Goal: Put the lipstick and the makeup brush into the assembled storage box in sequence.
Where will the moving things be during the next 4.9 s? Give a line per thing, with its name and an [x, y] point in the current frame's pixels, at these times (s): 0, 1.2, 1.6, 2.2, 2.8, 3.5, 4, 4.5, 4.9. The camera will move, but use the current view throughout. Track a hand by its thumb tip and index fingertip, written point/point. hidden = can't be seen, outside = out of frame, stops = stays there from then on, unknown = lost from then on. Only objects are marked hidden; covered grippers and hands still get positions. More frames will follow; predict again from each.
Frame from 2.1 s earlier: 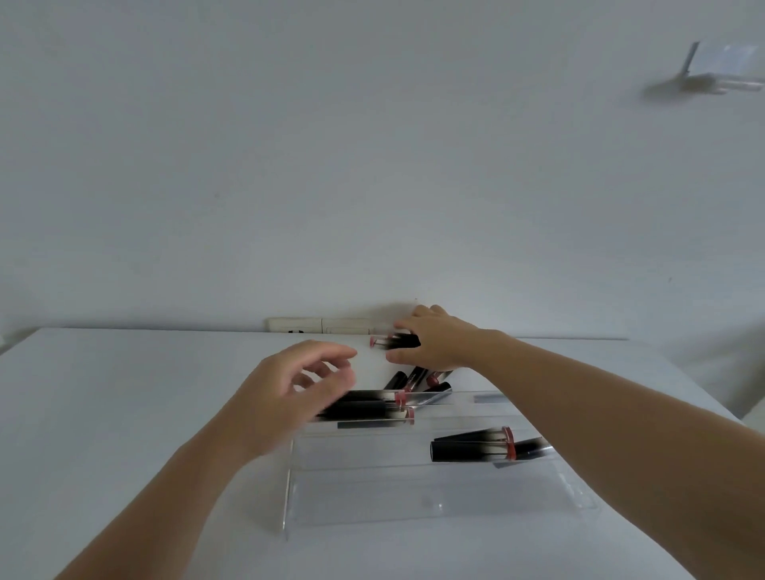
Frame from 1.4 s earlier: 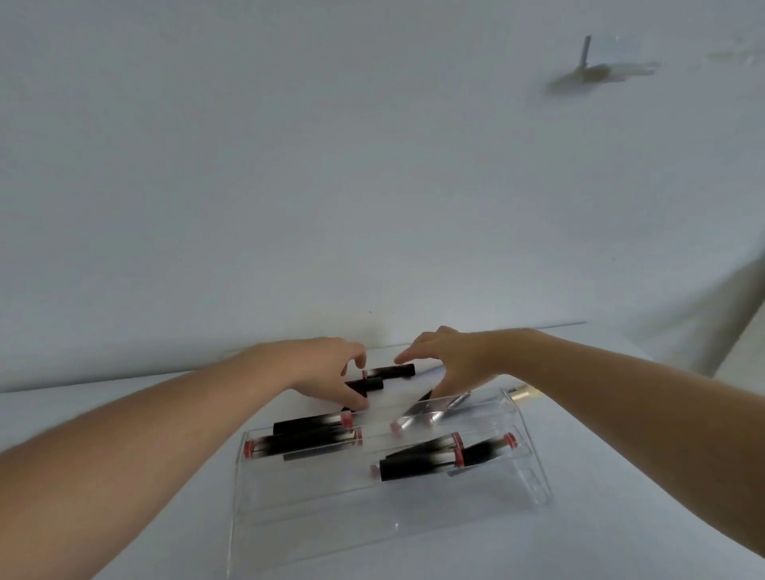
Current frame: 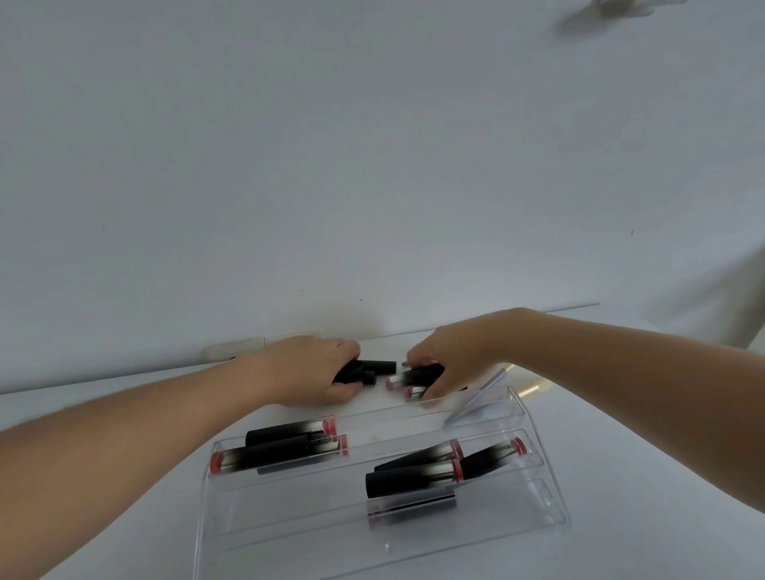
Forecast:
black lipstick with pink end: [415, 380] [424, 369] [424, 431] [409, 426] [407, 427] [421, 457] stops
black lipstick with pink end: [426, 372] [423, 357] [418, 420] [414, 420] [413, 420] [431, 449] stops
bunch of black lipsticks: [361, 372] [291, 411] [302, 538] [324, 547] [332, 537] [339, 526] [315, 564] stops
gray-handled makeup brush: hidden hidden hidden hidden [466, 363] [466, 363] [466, 363] [466, 363] [497, 383]
left hand: [361, 380]/[343, 367] [297, 431]/[266, 432] [306, 541]/[288, 519] [328, 558]/[291, 547] [347, 557]/[320, 491] [321, 520]/[297, 459] [362, 366]/[364, 373] [408, 435]/[404, 422] [418, 458]/[402, 436]
right hand: [420, 397]/[431, 379] [414, 377]/[434, 385] [408, 433]/[417, 424] [400, 435]/[383, 403] [412, 414]/[383, 389] [424, 374]/[401, 362] [493, 382]/[478, 332] [473, 397]/[461, 345] [482, 383]/[487, 374]

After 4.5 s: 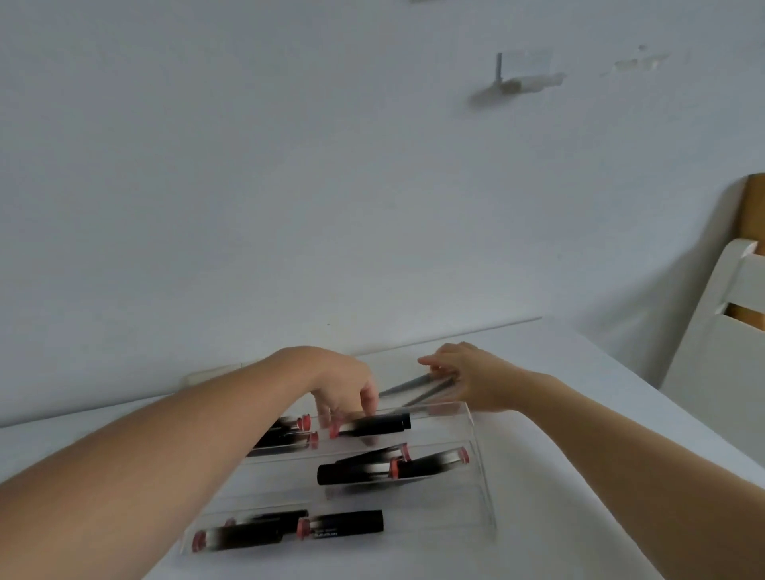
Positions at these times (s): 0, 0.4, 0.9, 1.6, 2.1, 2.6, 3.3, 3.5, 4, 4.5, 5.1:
clear acrylic tiered storage box: [344, 481] [344, 481] [344, 481] [344, 481] [344, 481] [344, 481] [344, 481] [344, 481] [349, 520] [350, 523] [351, 528]
black lipstick with pink end: [364, 488] [362, 486] [361, 484] [342, 408] [301, 439] [264, 506] [262, 509] [257, 508] [264, 501] stops
gray-handled makeup brush: [424, 381] [442, 390] [458, 394] [458, 395] [455, 404] [455, 410] [449, 373] [415, 397] [383, 459] [371, 471] [390, 485]
gray-handled makeup brush: [433, 392] [439, 397] [452, 400] [458, 401] [456, 408] [459, 416] [450, 383] [416, 405] [389, 466] [376, 481] [392, 520]
gray-handled makeup brush: hidden hidden hidden hidden hidden [494, 429] [454, 376] [421, 397] [389, 457] [369, 463] [364, 474]
left hand: [368, 441]/[364, 429] [375, 459]/[361, 441] [367, 475]/[364, 461] [355, 414]/[347, 409] [318, 443]/[319, 439] [276, 513]/[281, 495] [264, 518]/[277, 477] [264, 515]/[269, 485] [266, 507]/[249, 418] [268, 516]/[247, 423] [270, 524]/[246, 429]
right hand: [426, 405]/[418, 360] [433, 392]/[439, 384] [446, 395]/[455, 393] [460, 396]/[473, 398] [491, 402]/[481, 404] [468, 416]/[474, 415] [449, 387]/[458, 395] [400, 409]/[431, 421] [365, 468]/[396, 460] [359, 470]/[372, 459] [353, 517]/[370, 434]

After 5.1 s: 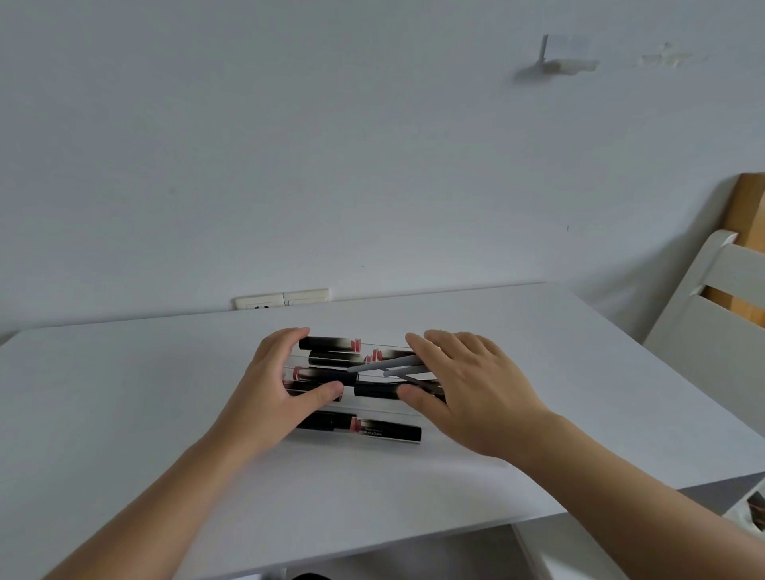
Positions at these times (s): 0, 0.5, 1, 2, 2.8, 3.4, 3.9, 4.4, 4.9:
clear acrylic tiered storage box: [397, 397] [402, 395] [402, 382] stops
gray-handled makeup brush: [430, 367] [443, 361] [441, 349] [442, 346] [442, 346] [442, 346] [442, 346] [437, 342] [422, 339]
gray-handled makeup brush: [433, 387] [444, 384] [447, 371] stops
gray-handled makeup brush: [409, 361] [413, 363] [411, 353] [447, 543] [404, 496] [456, 400] [446, 403] stops
left hand: [339, 386]/[312, 326] [346, 389]/[309, 326] [348, 380]/[305, 327] [348, 381]/[307, 328] [347, 381]/[308, 330] [347, 379]/[308, 329] [338, 365]/[306, 326] [340, 344]/[347, 334] [338, 341]/[341, 335]
right hand: [406, 381]/[411, 337] [445, 359]/[445, 333] [462, 356]/[458, 334] [413, 486]/[409, 476] [413, 472]/[437, 457] [454, 398]/[461, 389] [461, 345]/[455, 325] [443, 342]/[438, 338] [391, 313]/[386, 314]

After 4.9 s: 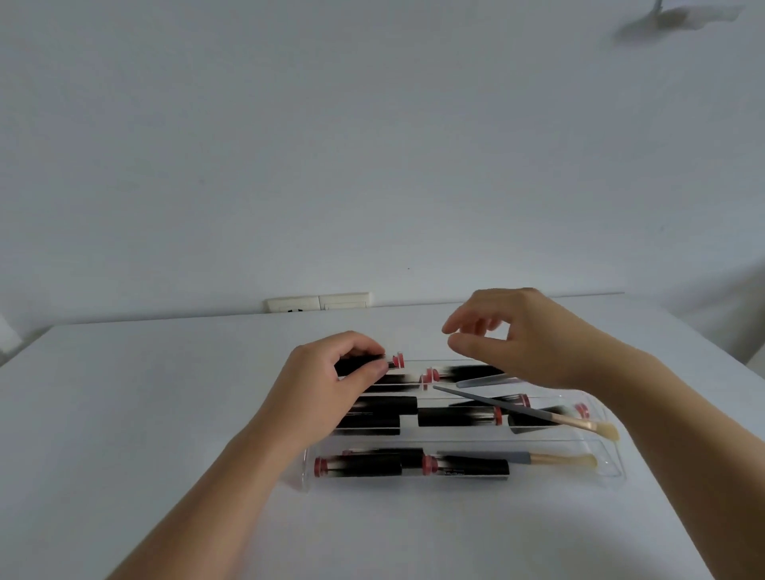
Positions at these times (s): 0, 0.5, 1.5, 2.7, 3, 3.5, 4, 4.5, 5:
black lipstick with pink end: [368, 364] [346, 339] [323, 333] stops
black lipstick with pink end: [392, 383] [392, 383] [384, 370] [353, 338] [346, 339] [348, 338] [346, 334] stops
black lipstick with pink end: [465, 374] [465, 374] [465, 374] [465, 374] [465, 374] [465, 374] [443, 348] [423, 330] [378, 319]
left hand: [384, 365]/[387, 358] [354, 334]/[368, 307] [335, 332]/[337, 316] [343, 341]/[335, 315] [343, 348]/[346, 340] [345, 351]/[346, 338] [348, 348]/[348, 335] [350, 346]/[349, 337] [352, 347]/[352, 329]
right hand: [454, 338]/[445, 337] [405, 367]/[409, 370] [395, 367]/[407, 364] [352, 330]/[346, 314] [343, 331]/[336, 314] [389, 335]/[384, 319] [415, 354]/[412, 349] [397, 329]/[398, 326] [376, 313]/[371, 300]

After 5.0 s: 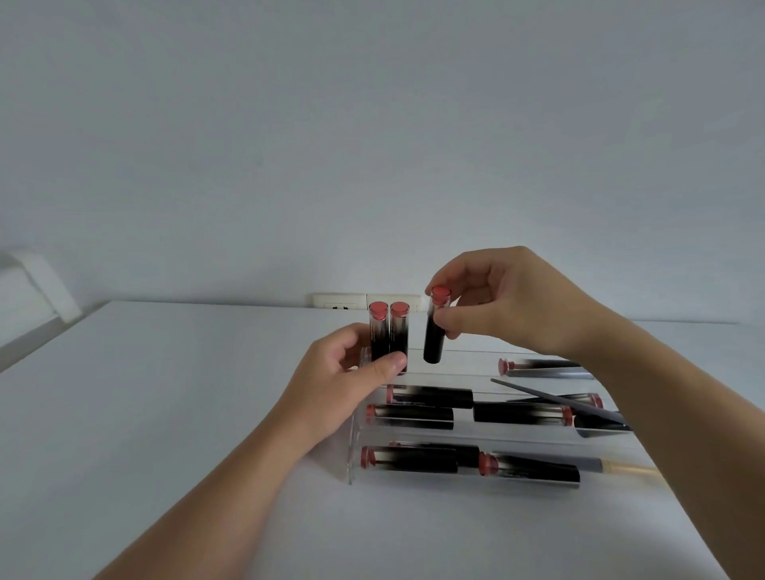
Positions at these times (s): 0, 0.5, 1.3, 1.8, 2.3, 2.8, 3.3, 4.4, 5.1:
black lipstick with pink end: [436, 325] [424, 339] stops
black lipstick with pink end: [539, 366] [539, 366] [539, 366] [539, 366] [540, 366] [504, 340] [456, 340] stops
right hand: [438, 317]/[433, 301] [425, 335]/[418, 320] [488, 319]/[494, 317] [500, 363]/[484, 366] [505, 372]/[483, 371] [487, 332]/[463, 307] [455, 329]/[439, 279] [439, 359]/[425, 305] [439, 360]/[423, 304]

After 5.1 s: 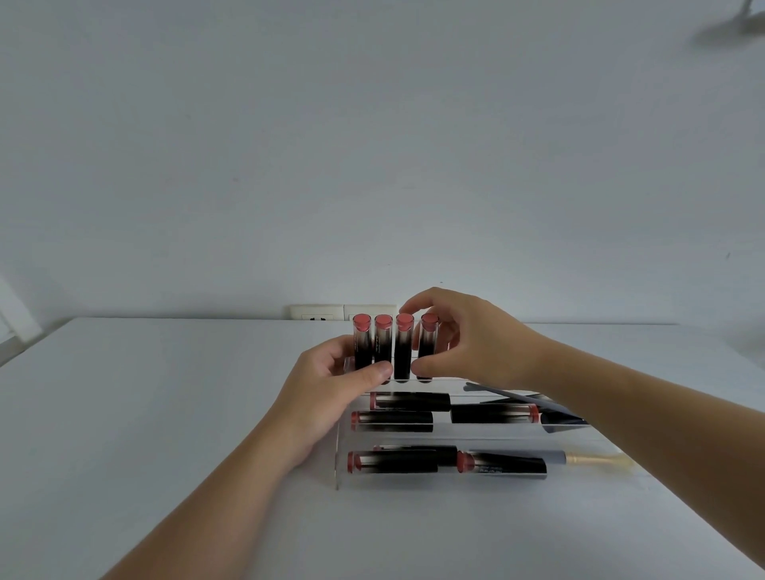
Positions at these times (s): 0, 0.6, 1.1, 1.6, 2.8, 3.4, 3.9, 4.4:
left hand: [390, 365]/[392, 338] [382, 366]/[384, 341] [376, 364]/[379, 344] [374, 366]/[379, 344] [387, 366]/[390, 345] [374, 359]/[379, 341] stops
right hand: [415, 367]/[399, 315] [401, 369]/[397, 331] [402, 370]/[415, 360] [405, 369]/[420, 353] [417, 371]/[434, 358] [419, 373]/[435, 360] [418, 373]/[439, 358] [419, 373]/[443, 358]

